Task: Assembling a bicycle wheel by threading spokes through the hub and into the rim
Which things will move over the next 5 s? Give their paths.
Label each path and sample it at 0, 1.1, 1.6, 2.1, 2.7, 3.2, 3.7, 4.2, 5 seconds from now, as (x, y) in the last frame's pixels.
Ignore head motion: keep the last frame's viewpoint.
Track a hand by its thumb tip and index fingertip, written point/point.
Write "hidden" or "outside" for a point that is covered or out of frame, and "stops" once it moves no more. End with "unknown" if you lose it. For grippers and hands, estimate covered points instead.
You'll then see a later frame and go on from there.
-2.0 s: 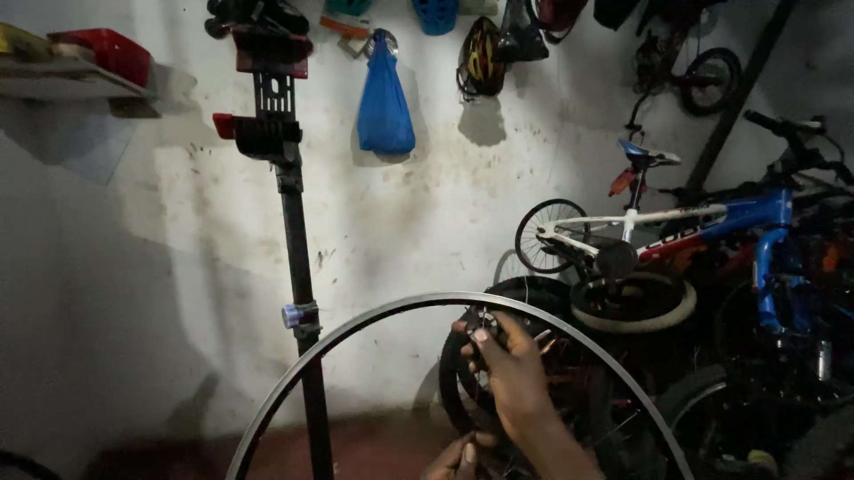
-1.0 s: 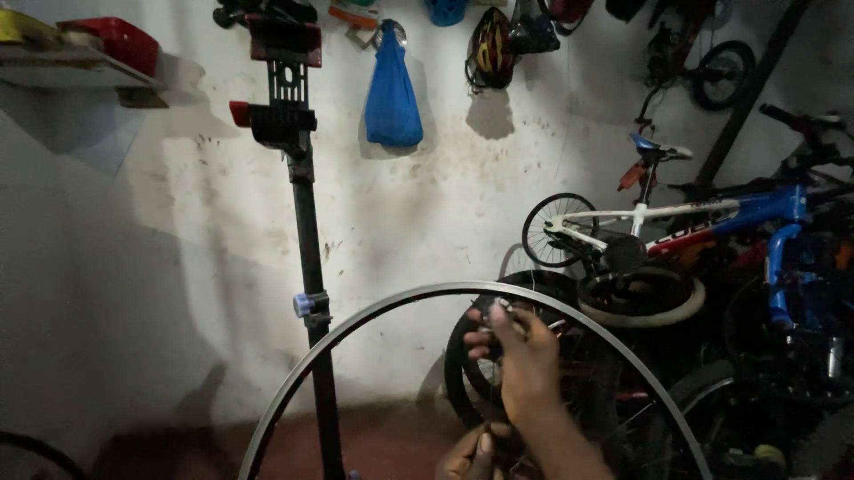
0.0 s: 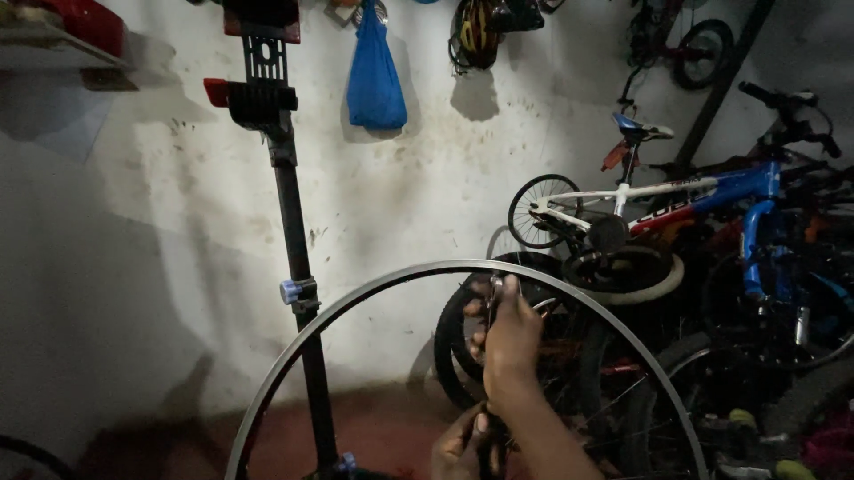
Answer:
silver bicycle wheel rim with hub and spokes: (467, 379) (475, 368) (461, 371) (463, 376) (467, 385) stops
left hand: (484, 411)/(497, 403) (472, 410)/(498, 413) (398, 285)/(416, 286) (416, 287)/(412, 292) (414, 289)/(415, 289) (412, 292)/(417, 291) stops
right hand: (515, 281)/(480, 292) (457, 231)/(472, 245) (413, 239)/(437, 247) (421, 236)/(441, 250) (421, 241)/(442, 257) (424, 242)/(445, 259) stops

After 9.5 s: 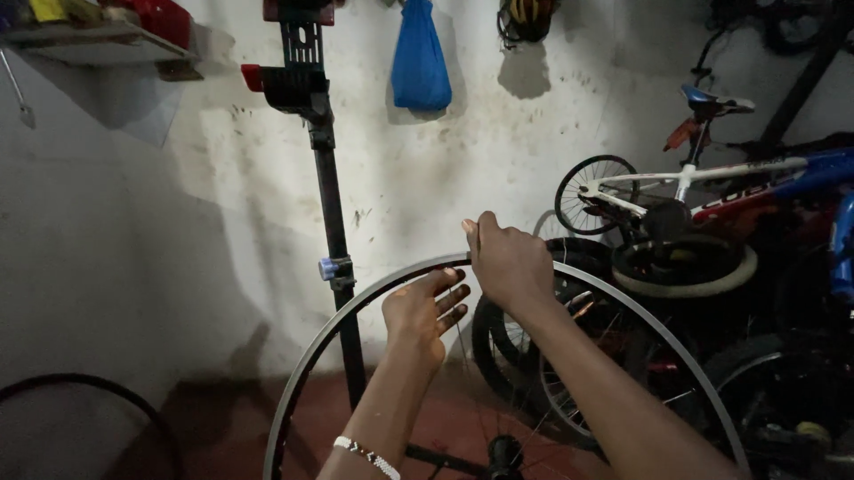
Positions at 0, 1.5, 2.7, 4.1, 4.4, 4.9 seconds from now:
silver bicycle wheel rim with hub and spokes: (506, 375) (508, 375) (488, 356) (488, 370) (490, 373) (496, 380)
round metal spoke wrench: hidden hidden hidden (492, 213) (512, 195) (536, 243)
left hand: (452, 275)/(452, 275) (439, 287)/(439, 289) (445, 274)/(426, 264) (481, 296)/(496, 297) (492, 297)/(509, 319) (495, 297)/(512, 325)
right hand: (466, 225)/(487, 242) (466, 227)/(486, 240) (459, 256)/(443, 259) (467, 217)/(471, 227) (492, 195)/(490, 202) (510, 251)/(503, 255)

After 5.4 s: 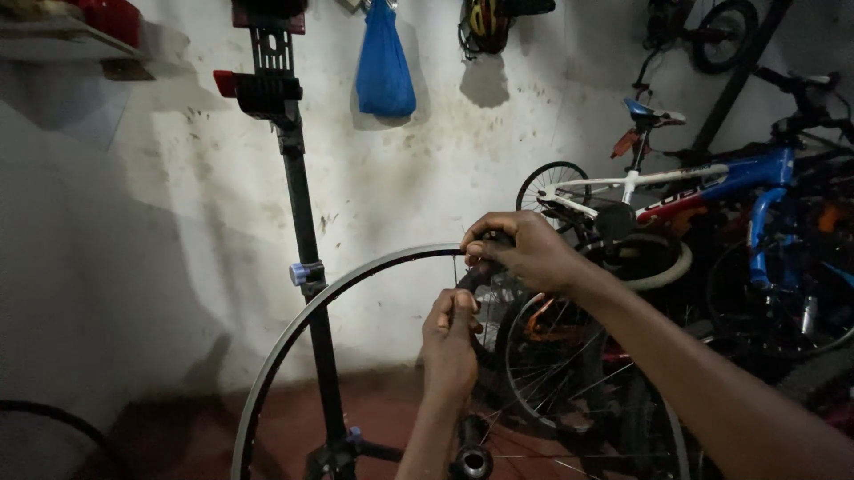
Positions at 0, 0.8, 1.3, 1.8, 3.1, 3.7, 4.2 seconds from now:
round metal spoke wrench: (494, 240) (485, 273) (480, 294) (482, 297) (481, 299) (478, 301) hidden
left hand: (459, 291)/(474, 314) (460, 297)/(475, 314) (457, 305)/(474, 312) (456, 305)/(472, 318) (454, 313)/(470, 321) (452, 318)/(466, 329) (448, 317)/(462, 342)
right hand: (468, 248)/(465, 251) (463, 252)/(469, 260) (461, 269)/(452, 263) (461, 274)/(446, 264) (458, 276)/(462, 268) stops

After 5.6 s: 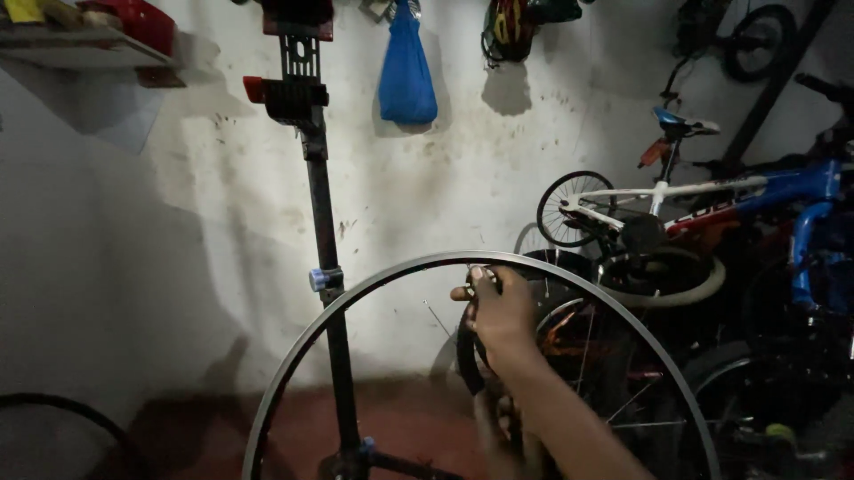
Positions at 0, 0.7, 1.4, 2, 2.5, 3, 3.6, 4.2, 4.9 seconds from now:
silver bicycle wheel rim with hub and spokes: (482, 373) (482, 372) (482, 371) (481, 366) (485, 366) (491, 375) (488, 381) (492, 397) (489, 406)
left hand: (503, 402)/(496, 386) (482, 401)/(463, 393) (476, 403)/(472, 393) (481, 399)/(475, 396) (482, 403)/(472, 396) (481, 411)/(476, 398) (482, 404)/(474, 397) (478, 414)/(474, 408) (476, 424)/(472, 404)
right hand: (476, 268)/(469, 283) (468, 281)/(458, 281) (459, 285)/(467, 272) (450, 291)/(463, 274) (452, 274)/(469, 294) (482, 271)/(473, 286) (464, 268)/(453, 307) (450, 279)/(475, 278) (479, 277)/(464, 293)

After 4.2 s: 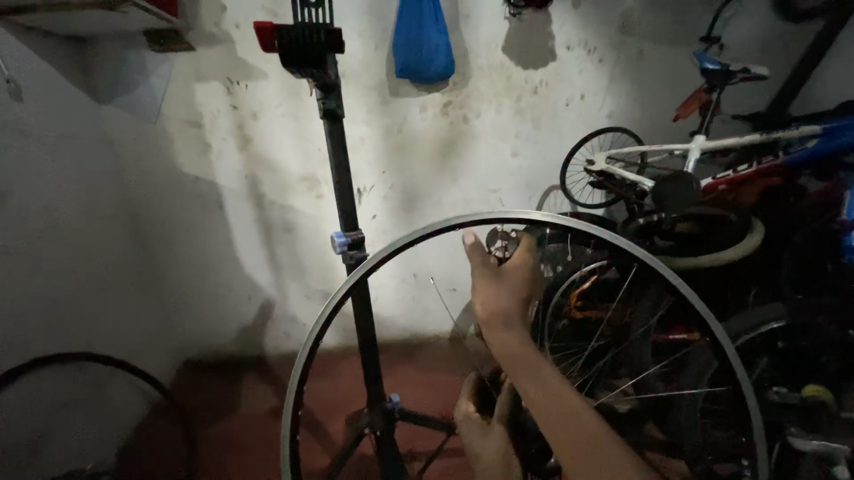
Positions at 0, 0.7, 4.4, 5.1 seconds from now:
silver bicycle wheel rim with hub and spokes: (524, 355) (522, 362) (503, 322) (500, 326)
round metal spoke wrench: (502, 243) (503, 239) (496, 184) (496, 183)
left hand: (510, 371)/(504, 366) (507, 380)/(503, 361) (403, 358)/(407, 398) (431, 233)/(440, 234)
right hand: (481, 235)/(506, 235) (512, 232)/(495, 249) (490, 186)/(509, 188) (490, 182)/(509, 184)

